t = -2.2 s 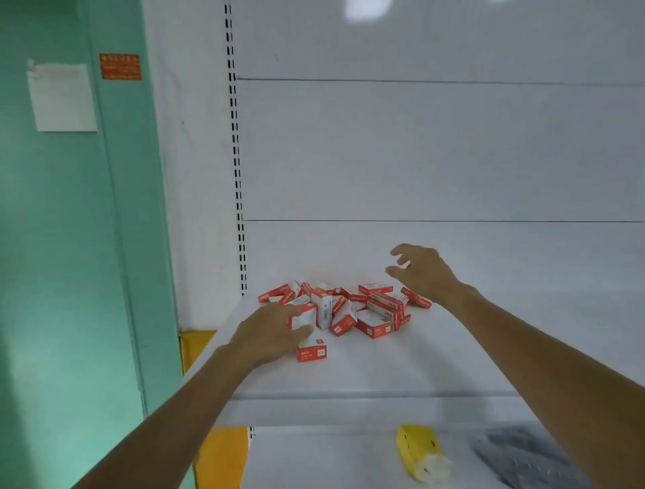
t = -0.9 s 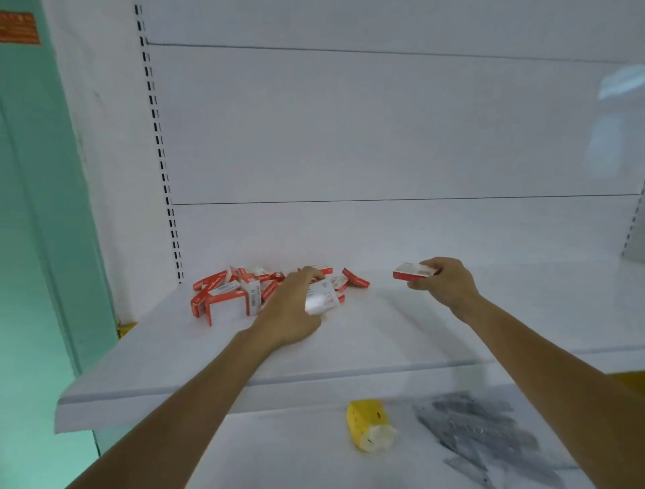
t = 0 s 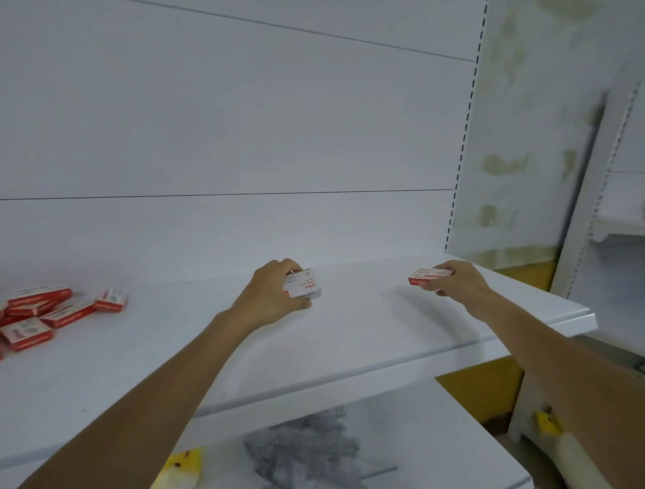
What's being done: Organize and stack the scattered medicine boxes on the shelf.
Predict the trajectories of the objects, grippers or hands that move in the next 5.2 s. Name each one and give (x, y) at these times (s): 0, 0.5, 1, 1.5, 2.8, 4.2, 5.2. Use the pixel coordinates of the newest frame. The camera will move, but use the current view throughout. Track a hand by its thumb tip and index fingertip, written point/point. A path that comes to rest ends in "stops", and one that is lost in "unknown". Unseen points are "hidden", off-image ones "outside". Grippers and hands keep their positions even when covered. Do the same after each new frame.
large red and white medicine box: (301, 284) (306, 304) stops
small red and white medicine box: (428, 275) (438, 286) (452, 287) stops
large red and white medicine box: outside outside outside outside outside (136, 285) (311, 314)
small red and white medicine box: hidden hidden hidden hidden outside (10, 307) (315, 271)
left hand: (312, 300)/(303, 271) (323, 313)/(311, 289) (232, 319)/(220, 300) outside outside (12, 316)/(20, 290) (319, 281)/(314, 253)
right hand: (422, 291)/(429, 278) (445, 295)/(439, 284) (322, 254)/(317, 244) outside outside (115, 298)/(133, 258) (384, 275)/(376, 254)

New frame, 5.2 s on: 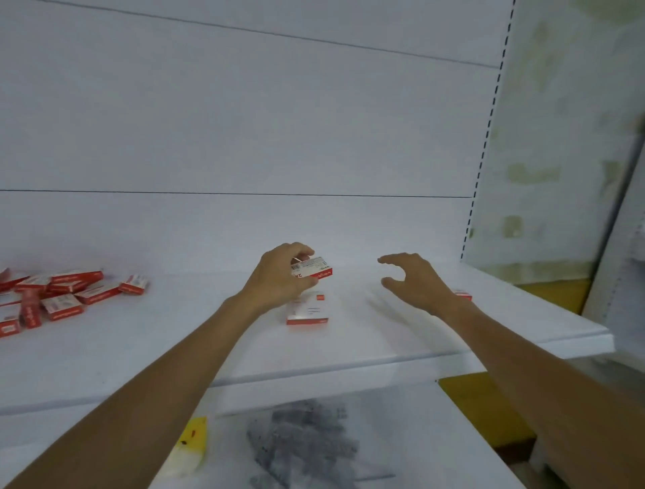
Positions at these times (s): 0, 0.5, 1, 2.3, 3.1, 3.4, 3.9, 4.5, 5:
small red and white medicine box: (312, 268) (453, 295) (451, 306) stops
large red and white medicine box: hidden hidden hidden outside outside outside (133, 321) (323, 272) (313, 280)
small red and white medicine box: hidden hidden hidden (28, 278) (14, 294) (45, 309) (240, 322) (428, 277) (418, 274)
left hand: (316, 278)/(314, 251) (456, 305)/(447, 279) (408, 292)/(396, 271) outside outside outside (118, 350)/(124, 302) (330, 287)/(320, 258) (309, 281)/(308, 262)
right hand: (382, 277)/(377, 257) (504, 284)/(491, 267) (446, 273)/(432, 257) (7, 290)/(32, 275) outside/(5, 278) (22, 329)/(46, 284) (225, 341)/(245, 304) (425, 288)/(422, 266) (422, 278)/(412, 274)

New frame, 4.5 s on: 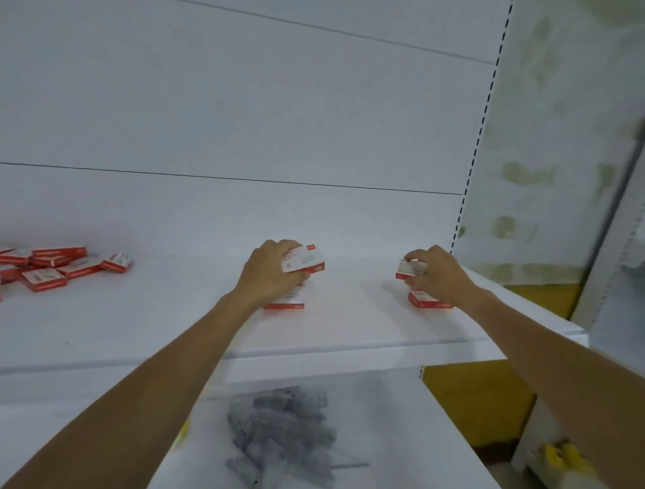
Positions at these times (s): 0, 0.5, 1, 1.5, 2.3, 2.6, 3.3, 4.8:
large red and white medicine box: (303, 259) (296, 267) (285, 275) stops
large red and white medicine box: outside outside outside outside outside outside outside (285, 248)
large red and white medicine box: outside outside outside outside outside outside outside (338, 241)
left hand: (308, 273)/(301, 244) (290, 268)/(291, 249) (236, 264)/(242, 257) outside outside outside outside (287, 251)/(293, 230)
right hand: (405, 280)/(404, 258) (405, 271)/(396, 267) (342, 248)/(333, 241) (8, 254)/outside outside outside outside (333, 249)/(345, 228)

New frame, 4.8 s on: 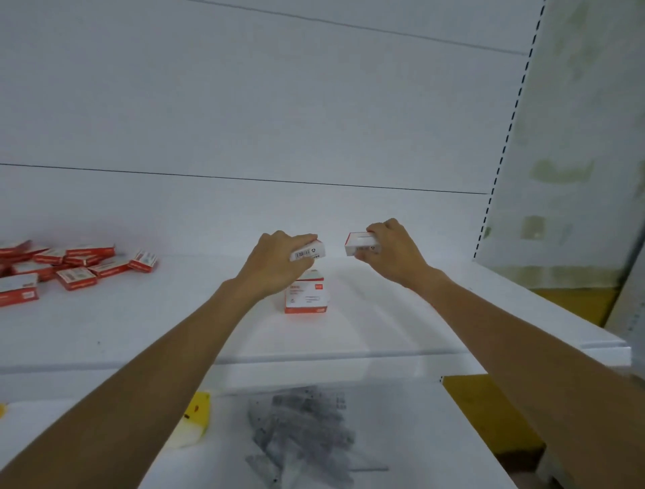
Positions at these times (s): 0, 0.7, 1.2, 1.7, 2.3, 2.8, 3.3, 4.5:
large red and white medicine box: (307, 251) (271, 290) hidden hidden hidden hidden hidden hidden
large red and white medicine box: (361, 243) (350, 288) hidden hidden hidden hidden hidden hidden
small red and white medicine box: hidden hidden hidden hidden hidden outside outside (283, 307)
small red and white medicine box: hidden hidden hidden hidden hidden outside outside (382, 338)
left hand: (310, 253)/(315, 232) (269, 293)/(266, 264) outside outside outside outside outside (280, 316)/(297, 304)
right hand: (355, 252)/(368, 230) (338, 269)/(333, 244) outside outside outside (7, 238)/(28, 216) outside/(4, 242) (361, 334)/(416, 317)

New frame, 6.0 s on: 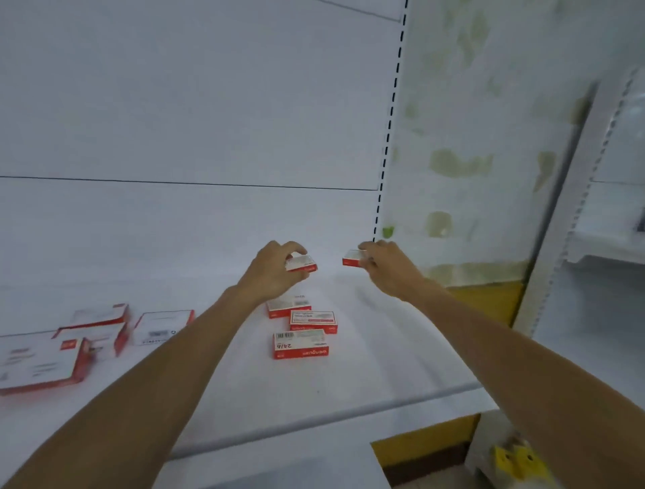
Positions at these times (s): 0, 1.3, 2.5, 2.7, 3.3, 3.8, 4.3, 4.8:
small red and white medicine box: (300, 264) hidden hidden hidden hidden hidden hidden (280, 309)
small red and white medicine box: (355, 259) hidden hidden hidden hidden (332, 292) stops
large red and white medicine box: hidden hidden outside outside outside outside (56, 467) (344, 407)
small red and white medicine box: hidden hidden outside outside outside outside outside (483, 434)
right hand: (363, 258)/(361, 251) outside outside outside outside outside outside (435, 452)/(487, 417)

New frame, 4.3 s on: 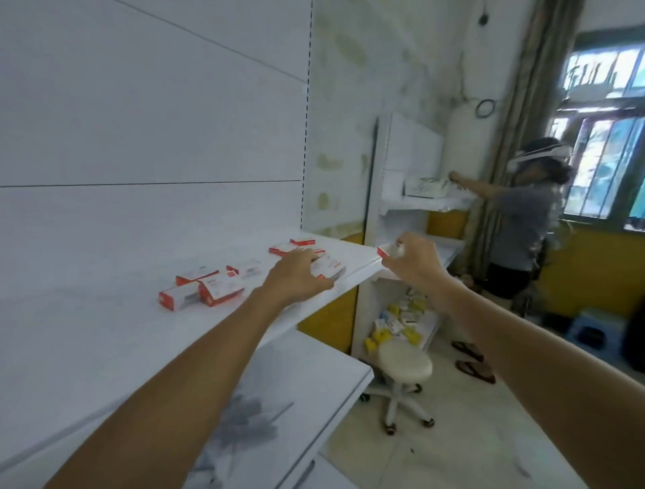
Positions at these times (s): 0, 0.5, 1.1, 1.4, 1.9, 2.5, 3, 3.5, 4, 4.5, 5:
large red and white medicine box: (328, 267) (367, 253) (258, 218) (201, 236) (190, 265) stops
small red and white medicine box: (389, 251) (400, 251) (296, 209) (277, 222) (315, 235) hidden hidden hidden hidden hidden hidden
left hand: (339, 277)/(321, 251) (374, 260)/(360, 245) (262, 224)/(248, 218) (208, 241)/(183, 235) (195, 251)/(181, 250) outside unknown
right hand: (379, 252)/(393, 245) (395, 253)/(402, 241) (293, 213)/(293, 202) (274, 226)/(266, 218) (246, 226)/(239, 218) outside outside outside outside outside outside

